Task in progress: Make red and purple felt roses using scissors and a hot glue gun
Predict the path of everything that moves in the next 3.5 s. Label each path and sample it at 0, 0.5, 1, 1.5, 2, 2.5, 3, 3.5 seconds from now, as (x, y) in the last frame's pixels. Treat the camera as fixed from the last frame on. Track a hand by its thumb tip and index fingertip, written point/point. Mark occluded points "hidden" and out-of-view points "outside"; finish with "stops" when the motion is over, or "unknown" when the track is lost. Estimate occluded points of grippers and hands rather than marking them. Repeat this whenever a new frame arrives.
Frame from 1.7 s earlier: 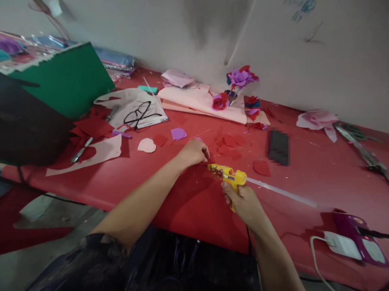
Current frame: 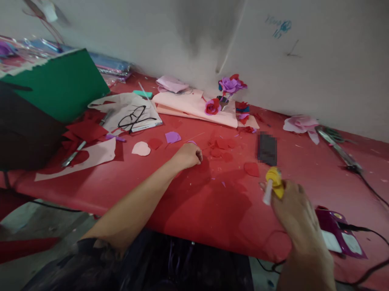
thin stick with red felt tip: (200, 160) (204, 151) (209, 142) (221, 144) (221, 145) stops
left hand: (198, 163)/(202, 163) (201, 155)/(205, 155) (206, 139)/(212, 143) (224, 148)/(217, 153) (224, 149)/(216, 154) (223, 148)/(218, 148) stops
right hand: (265, 184)/(271, 179) (232, 160)/(229, 155) (234, 146)/(233, 145) (239, 144)/(238, 144) (237, 145)/(236, 145) stops

